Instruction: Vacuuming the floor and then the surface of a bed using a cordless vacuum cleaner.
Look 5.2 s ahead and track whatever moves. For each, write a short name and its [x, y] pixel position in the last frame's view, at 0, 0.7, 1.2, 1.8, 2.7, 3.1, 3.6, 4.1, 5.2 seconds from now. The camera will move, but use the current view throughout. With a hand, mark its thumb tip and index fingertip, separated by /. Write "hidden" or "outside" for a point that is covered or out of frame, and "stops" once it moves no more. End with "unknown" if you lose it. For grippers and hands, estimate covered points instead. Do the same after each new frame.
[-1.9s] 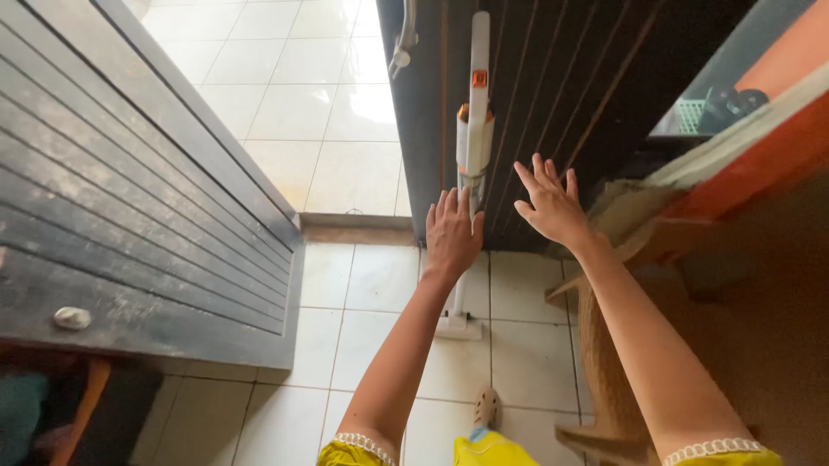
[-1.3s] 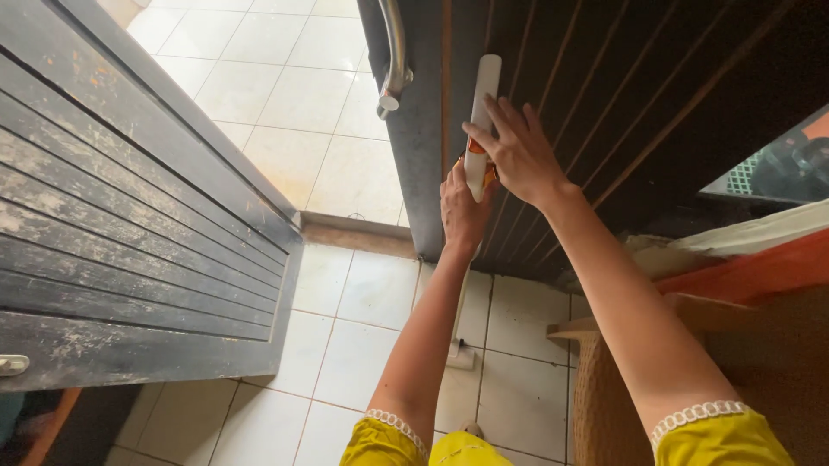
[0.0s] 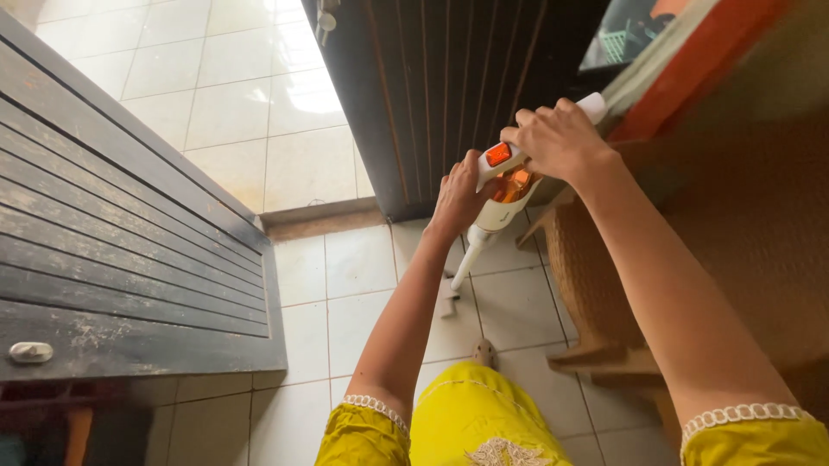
white and orange cordless stick vacuum: [503, 201] [569, 362] outside outside outside outside outside outside outside
left hand: [503, 180]/[485, 164] [550, 308]/[557, 275] [571, 450]/[563, 425] outside outside outside outside stops
right hand: [533, 162]/[519, 141] [589, 334]/[605, 309] outside/[643, 465] outside outside outside outside outside outside

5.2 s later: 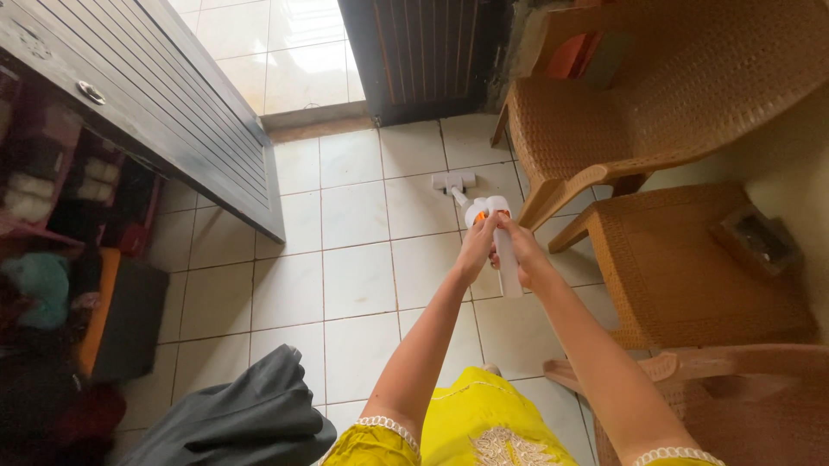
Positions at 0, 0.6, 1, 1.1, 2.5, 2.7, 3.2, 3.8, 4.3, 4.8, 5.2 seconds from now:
white and orange cordless stick vacuum: [484, 215] [485, 219] [484, 220] [486, 220] [460, 136] [448, 124] [440, 126] [454, 188] [445, 200] [409, 146] [393, 118]
left hand: [494, 212]/[506, 228] [491, 216]/[506, 229] [491, 215]/[505, 231] [488, 215]/[503, 232] [449, 158]/[443, 148] [437, 148]/[432, 138] [422, 146]/[416, 136] [435, 206]/[429, 193] [419, 214]/[413, 200] [372, 162]/[370, 151] [350, 135]/[351, 126]
right hand: [500, 214]/[490, 229] [498, 219]/[490, 234] [497, 222]/[491, 235] [495, 226]/[492, 237] [460, 161]/[467, 156] [447, 150]/[452, 145] [438, 150]/[445, 148] [457, 214]/[463, 210] [442, 230]/[451, 224] [404, 171]/[416, 166] [382, 142]/[393, 141]

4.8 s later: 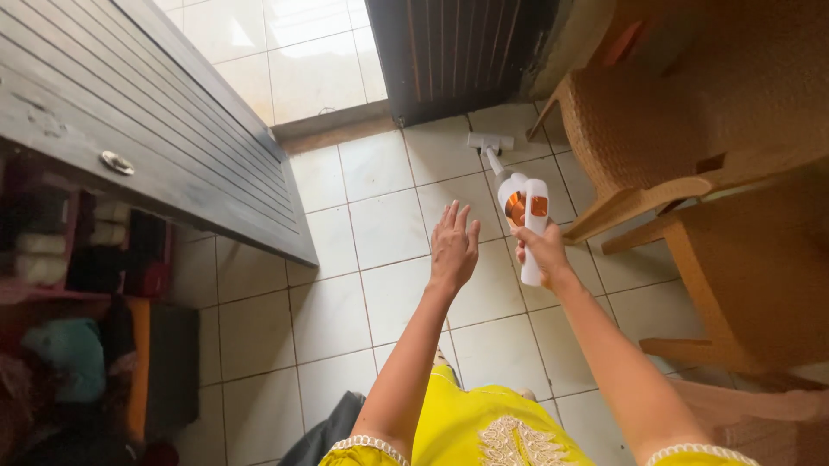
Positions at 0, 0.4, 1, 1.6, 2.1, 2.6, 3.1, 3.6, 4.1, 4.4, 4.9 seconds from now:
white and orange cordless stick vacuum: [516, 198] [487, 162] [481, 146] [505, 178] [531, 227] [504, 249] [451, 218] [391, 176] [363, 154] [375, 175] [423, 249]
left hand: [476, 224]/[465, 207] [442, 190]/[436, 175] [431, 179]/[426, 164] [468, 195]/[460, 181] [506, 232]/[492, 215] [479, 254]/[464, 239] [434, 247]/[420, 235] [381, 222]/[371, 212] [357, 213]/[348, 204] [365, 228]/[356, 219] [411, 265]/[395, 255]
right hand: [513, 230]/[523, 220] [478, 193]/[487, 188] [472, 176]/[483, 171] [508, 219]/[515, 207] [546, 276]/[548, 258] [530, 299]/[528, 281] [472, 258]/[472, 243] [409, 211]/[412, 198] [379, 185]/[382, 174] [391, 210]/[395, 196] [451, 286]/[450, 271]

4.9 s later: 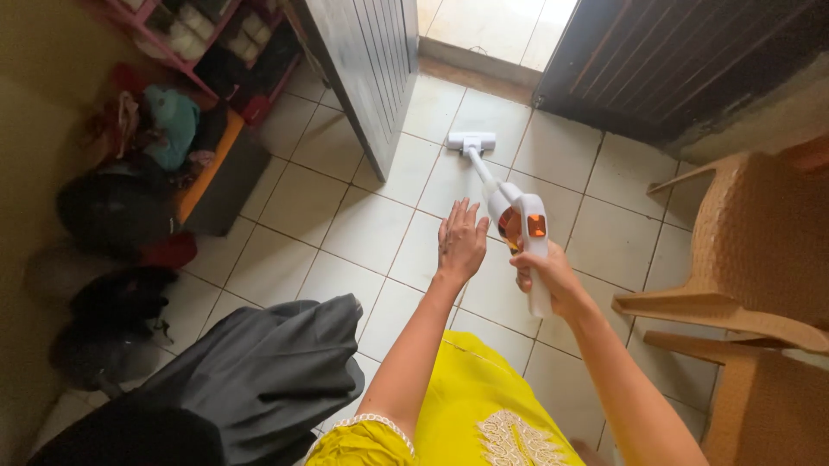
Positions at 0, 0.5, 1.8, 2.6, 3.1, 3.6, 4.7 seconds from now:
white and orange cordless stick vacuum: [510, 212] [490, 188] [419, 46] [441, 176] [448, 277] [433, 370] [351, 330]
left hand: [485, 221]/[475, 205] [459, 201]/[451, 186] [405, 108]/[401, 100] [427, 204]/[419, 190] [430, 284]/[419, 265] [417, 358]/[406, 335] [332, 336]/[322, 318]
right hand: [514, 260]/[520, 246] [495, 232]/[500, 219] [416, 79]/[423, 74] [443, 218]/[451, 210] [456, 320]/[462, 308] [444, 420]/[448, 402] [375, 368]/[379, 356]

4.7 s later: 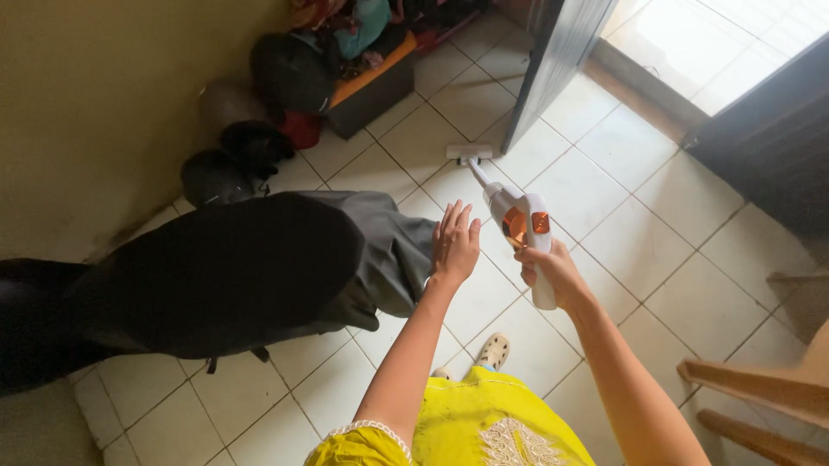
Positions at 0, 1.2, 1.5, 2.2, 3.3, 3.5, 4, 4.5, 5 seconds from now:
white and orange cordless stick vacuum: [512, 214] [447, 71] [446, 56] [453, 34] [488, 21] [476, 28] [479, 25] outside [486, 2]
left hand: [478, 221]/[469, 206] [420, 87]/[416, 77] [424, 69]/[421, 54] [433, 35]/[432, 18] [449, 30]/[447, 14] [449, 33]/[448, 17] [458, 34]/[457, 16] [458, 29]/[457, 15] [456, 23]/[454, 8]
right hand: [519, 254]/[523, 248] [432, 105]/[441, 103] [432, 90]/[438, 90] [431, 64]/[440, 63] [470, 50]/[477, 49] [456, 54]/[467, 55] [461, 58]/[467, 57] [486, 29]/[492, 27] [472, 34]/[480, 32]

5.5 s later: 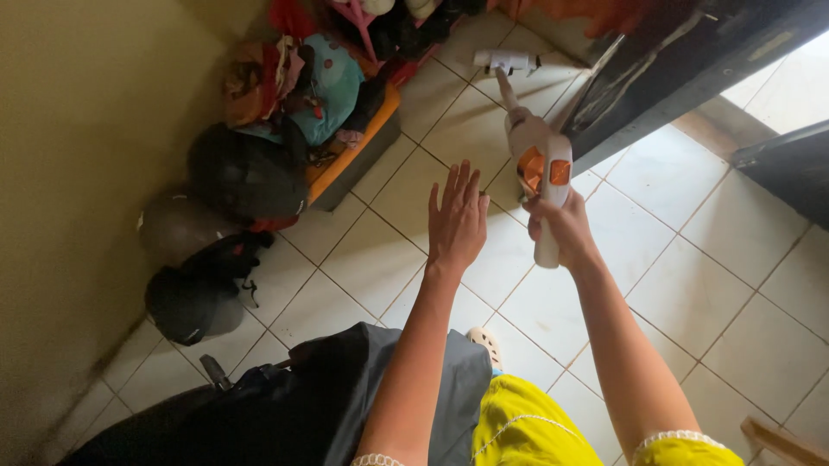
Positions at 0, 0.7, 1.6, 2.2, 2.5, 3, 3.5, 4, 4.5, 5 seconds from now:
white and orange cordless stick vacuum: [535, 150] [516, 80] [488, 202] [502, 330] [496, 334] [511, 369] [577, 465] [538, 427] [582, 458] [571, 457]
left hand: [486, 198]/[475, 171] [470, 189]/[457, 164] [467, 257]/[452, 228] [472, 331]/[458, 300] [466, 349]/[450, 318] [474, 379]/[456, 348] [524, 421]/[502, 390] [500, 447]/[476, 421] [519, 455]/[492, 428] outside/[494, 438]
right hand: [529, 204]/[533, 196] [508, 125]/[514, 116] [492, 259]/[500, 246] [520, 394]/[526, 373] [511, 390]/[515, 374] [529, 425]/[534, 410] outside outside/[572, 455] outside outside

